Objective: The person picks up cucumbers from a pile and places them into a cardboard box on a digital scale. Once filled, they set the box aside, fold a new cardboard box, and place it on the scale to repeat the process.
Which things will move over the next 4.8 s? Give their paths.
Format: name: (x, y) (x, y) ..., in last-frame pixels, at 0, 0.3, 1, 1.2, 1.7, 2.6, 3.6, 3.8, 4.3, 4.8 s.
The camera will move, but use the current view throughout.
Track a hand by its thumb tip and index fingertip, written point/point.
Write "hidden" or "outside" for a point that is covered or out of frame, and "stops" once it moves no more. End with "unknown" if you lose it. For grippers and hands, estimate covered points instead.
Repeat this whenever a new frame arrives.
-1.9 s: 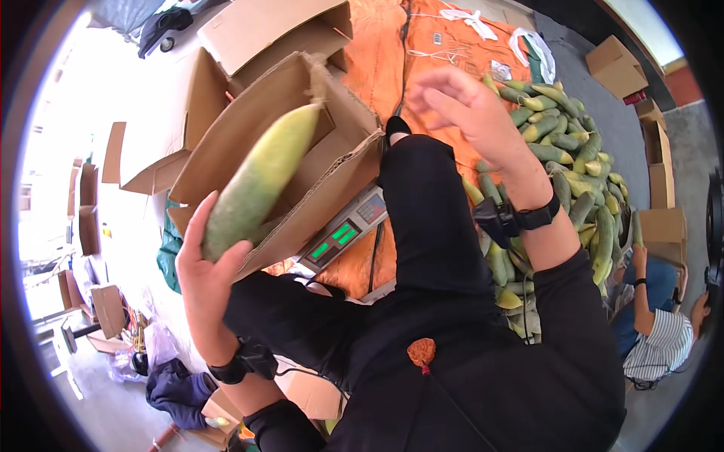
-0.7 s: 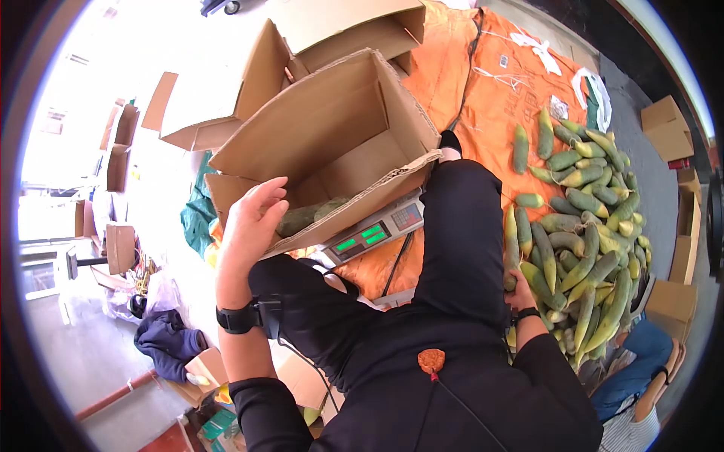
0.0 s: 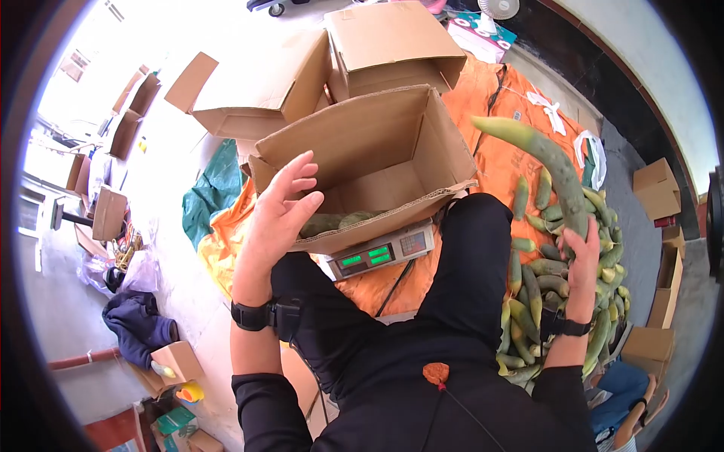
long curved cucumber: (551, 158) (401, 152) (366, 163) (376, 175) (378, 186) stops
green-yellow cucumber: hidden hidden hidden hidden hidden (602, 305) (356, 163) (358, 163) (372, 184) (372, 184)
left hand: (320, 198)/(312, 156) (318, 207)/(301, 150) (315, 183)/(310, 177) (331, 188)/(326, 178) (316, 194)/(314, 182) (328, 200)/(332, 182) (322, 184)/(319, 164) (337, 176)/(329, 164) (337, 185)/(335, 162) (342, 205)/(344, 182)
right hand: (569, 230)/(574, 213) (494, 195)/(495, 152) (532, 220)/(531, 215) (510, 293)/(509, 293) (569, 307)/(576, 303) (594, 302)/(605, 301) (518, 190)/(516, 173) (524, 243)/(525, 237) (572, 312)/(585, 313) (574, 308)/(571, 315)

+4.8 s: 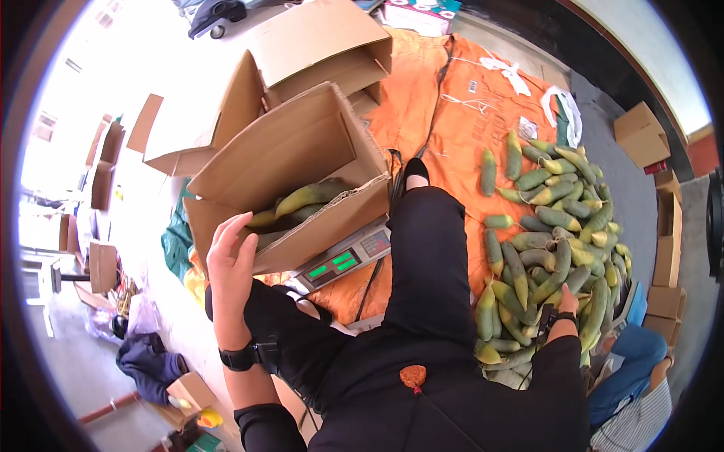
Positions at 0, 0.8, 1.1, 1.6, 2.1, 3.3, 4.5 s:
green-yellow cucumber: (571, 285) (577, 221) (411, 163) (268, 203) (295, 170) (321, 177) (321, 177)
slightly curved cucumber: (559, 271) (559, 271) (559, 271) (559, 271) (563, 263) (564, 224) (277, 195)
left hand: (252, 239)/(249, 217) (288, 250)/(287, 225) (312, 272)/(290, 212) (219, 233)/(226, 221) (243, 193)/(239, 179) (262, 233)/(260, 213) (259, 232)/(249, 198)
right hand: (565, 281)/(564, 288) (585, 228)/(579, 217) (409, 185)/(410, 138) (405, 212)/(399, 199) (538, 275)/(554, 273) (544, 256)/(552, 247) (482, 207)/(486, 191)

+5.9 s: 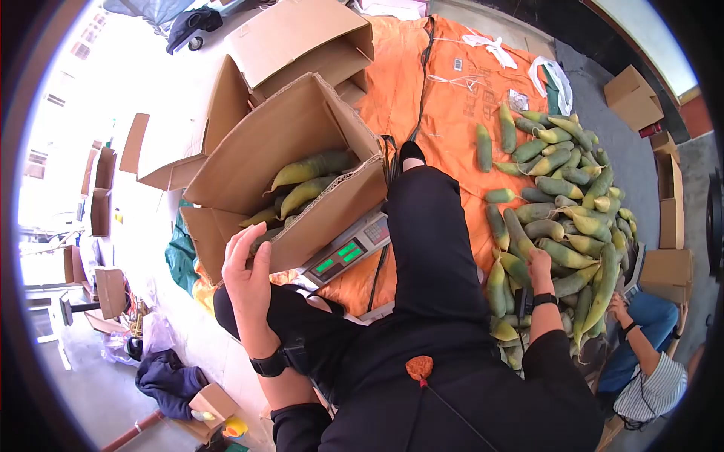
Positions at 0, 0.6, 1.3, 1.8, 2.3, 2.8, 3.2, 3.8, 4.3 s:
long slender cucumber: (518, 235) (421, 129) (275, 194) (275, 212) hidden hidden hidden hidden hidden
large thick cucumber: (515, 269) (515, 269) (515, 269) (515, 269) (517, 271) (516, 269) (536, 213) (293, 196) (275, 195)
left hand: (265, 246)/(261, 228) (250, 247)/(228, 215) (245, 257)/(223, 233) (261, 232)/(252, 214) (264, 240)/(257, 220) (268, 247)/(261, 227) (251, 246)/(243, 226) (251, 240)/(218, 186) (252, 239)/(239, 204)
right hand: (530, 250)/(528, 250) (489, 176)/(488, 136) (462, 159)/(461, 136) (541, 271)/(549, 264) (521, 296)/(538, 278) (527, 276)/(530, 279) (566, 240)/(561, 239) (316, 188)/(316, 168) (514, 212)/(516, 213)

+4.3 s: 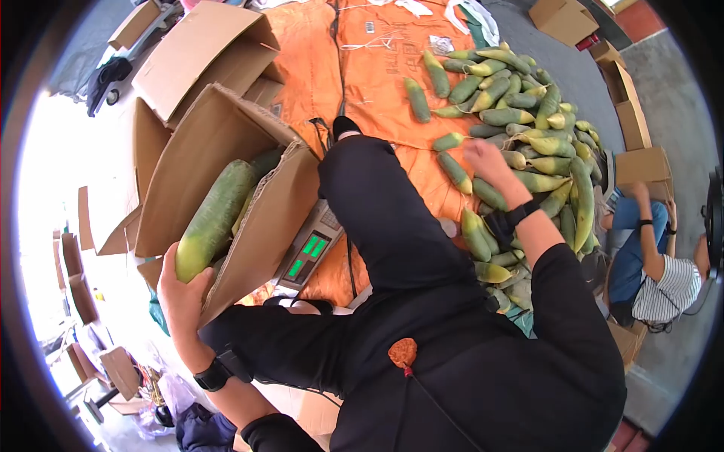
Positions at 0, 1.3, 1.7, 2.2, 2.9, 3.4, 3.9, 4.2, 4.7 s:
large thick cucumber: (215, 219) (247, 199) stops
plump cucumber with stem: (475, 236) (467, 238) (481, 213) (445, 68) (210, 206) (209, 223) stops
left hand: (204, 273)/(181, 243) (204, 272)/(196, 254) (206, 276)/(195, 261) (198, 279)/(181, 261) (201, 274)/(164, 244) (195, 260)/(178, 239) (221, 263)/(211, 244) (233, 263)/(221, 245) (232, 264)/(222, 246)
right hand: (465, 153)/(467, 154) (453, 216)/(453, 218) (492, 197)/(486, 198) (526, 64)/(508, 60) (349, 90)/(332, 86) (497, 196)/(495, 194) (446, 231)/(442, 214) (452, 227)/(439, 219) (452, 217)/(446, 203)

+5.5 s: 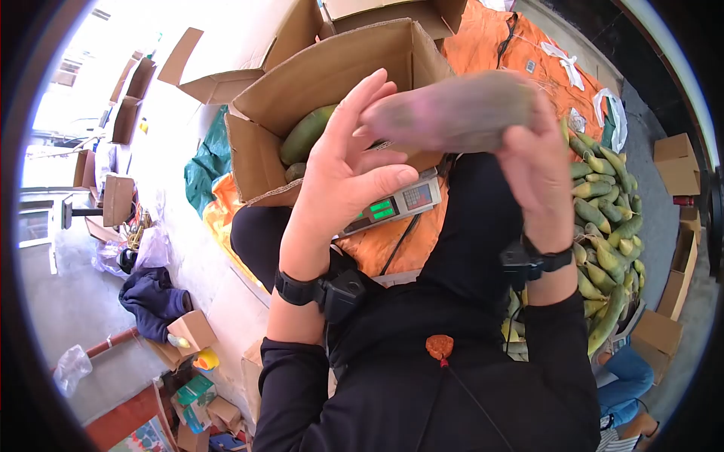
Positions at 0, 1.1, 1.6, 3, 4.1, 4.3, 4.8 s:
purplish cucumber: (450, 113) hidden (420, 124) stops
straight green cucumber: (507, 327) (507, 327) hidden (503, 89) (375, 151) stops
left hand: (407, 156)/(379, 82) (348, 156)/(354, 141) (341, 190)/(347, 179) (367, 232)/(370, 218) (379, 231)/(380, 220) (380, 234)/(381, 223) (387, 238)/(385, 226)
right hand: (518, 122)/(512, 71) (502, 315)/(511, 306) (493, 330)/(502, 317) (526, 118)/(519, 77) (325, 89)/(315, 78) (377, 23)/(371, 10) (509, 76)/(504, 71)

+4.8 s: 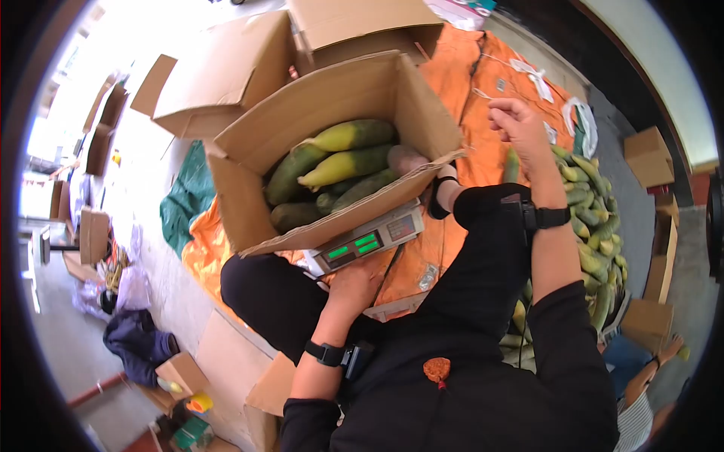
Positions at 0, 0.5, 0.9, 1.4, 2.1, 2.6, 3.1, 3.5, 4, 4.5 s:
open cardboard box with cucumbers: (269, 401) (269, 401) (269, 401) (269, 401) (269, 401) (269, 401) (282, 421) (279, 424) (296, 434) (323, 443)
left hand: (383, 276)/(379, 265) (382, 282)/(381, 264) (372, 276)/(369, 266) (369, 273)/(357, 279) (353, 270)/(354, 256) (243, 335)/(232, 330) (306, 345)/(302, 343) (297, 357)/(298, 355) (329, 377)/(329, 375) (373, 397)/(366, 396)
right hand: (497, 110)/(491, 104) (500, 124)/(495, 121) (507, 128)/(501, 125) (507, 131)/(502, 129) (465, 108)/(461, 111) (442, 103)/(438, 101) (441, 102)/(437, 100) (439, 101)/(436, 102) (443, 101)/(438, 102) (435, 102)/(433, 104)

